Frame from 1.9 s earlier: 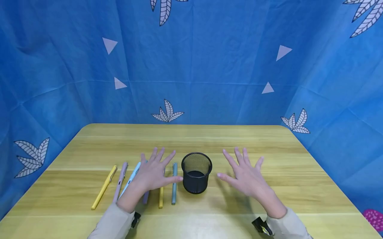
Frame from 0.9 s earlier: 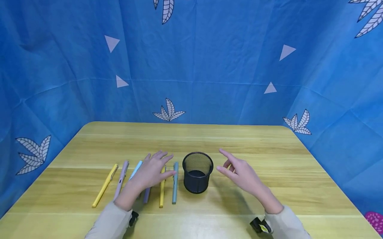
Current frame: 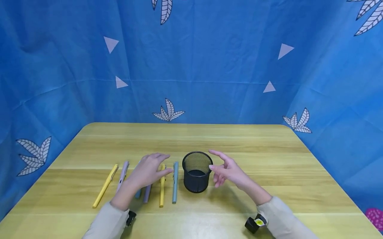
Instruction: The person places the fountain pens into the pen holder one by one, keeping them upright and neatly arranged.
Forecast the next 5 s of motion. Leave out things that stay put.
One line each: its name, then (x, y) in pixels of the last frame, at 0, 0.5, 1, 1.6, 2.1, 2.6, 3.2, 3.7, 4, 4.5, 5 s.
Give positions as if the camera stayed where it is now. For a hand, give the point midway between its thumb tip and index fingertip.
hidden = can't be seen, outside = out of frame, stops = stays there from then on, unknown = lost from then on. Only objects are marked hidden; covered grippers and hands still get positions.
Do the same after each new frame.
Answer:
left hand: (173, 162) (167, 160) (164, 160) (158, 162) (154, 161) (148, 161) (144, 161) (136, 161) (132, 162) (126, 163) (120, 163)

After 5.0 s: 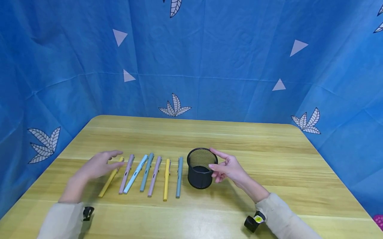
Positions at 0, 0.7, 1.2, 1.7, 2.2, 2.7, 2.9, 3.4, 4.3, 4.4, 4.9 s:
left hand: (126, 157) (122, 163) (124, 163) (125, 164) (124, 165) (124, 165) (123, 165) (122, 164) (120, 163) stops

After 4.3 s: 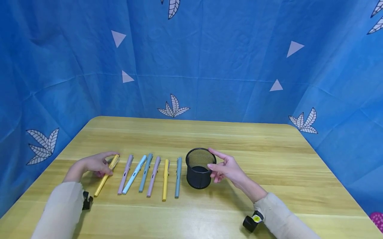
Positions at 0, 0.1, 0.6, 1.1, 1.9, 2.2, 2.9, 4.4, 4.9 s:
yellow fountain pen: (107, 175) (107, 175) (107, 173) (109, 170) (116, 167) (121, 165) (132, 161) (150, 152) (157, 149)
left hand: (119, 163) (119, 163) (117, 161) (120, 157) (129, 153) (133, 152) (143, 147) (161, 139) (167, 135)

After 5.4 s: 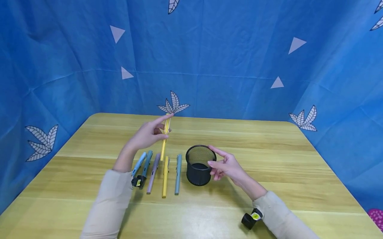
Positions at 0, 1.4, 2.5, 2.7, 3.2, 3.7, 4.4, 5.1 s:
yellow fountain pen: (165, 139) (178, 130) (189, 134) (190, 136) (193, 139) (194, 143) (196, 148) (198, 157)
left hand: (173, 125) (180, 115) (191, 119) (193, 121) (196, 124) (198, 129) (202, 136) (206, 145)

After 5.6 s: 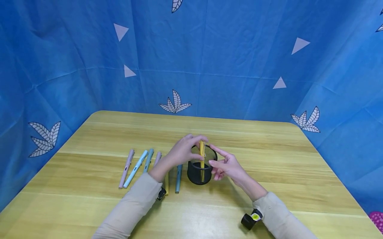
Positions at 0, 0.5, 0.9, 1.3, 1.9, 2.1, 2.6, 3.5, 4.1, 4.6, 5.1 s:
left hand: (208, 150) (208, 150) (208, 149) (208, 146) (204, 143) (203, 142) (197, 140) (186, 141) (175, 141) (169, 143) (164, 144)

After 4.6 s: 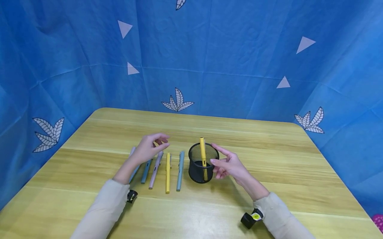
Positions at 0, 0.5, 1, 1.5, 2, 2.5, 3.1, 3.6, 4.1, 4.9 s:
left hand: (171, 141) (166, 142) (159, 141) (154, 141) (147, 142) (142, 143) (137, 146) (135, 150) (137, 151) (137, 154)

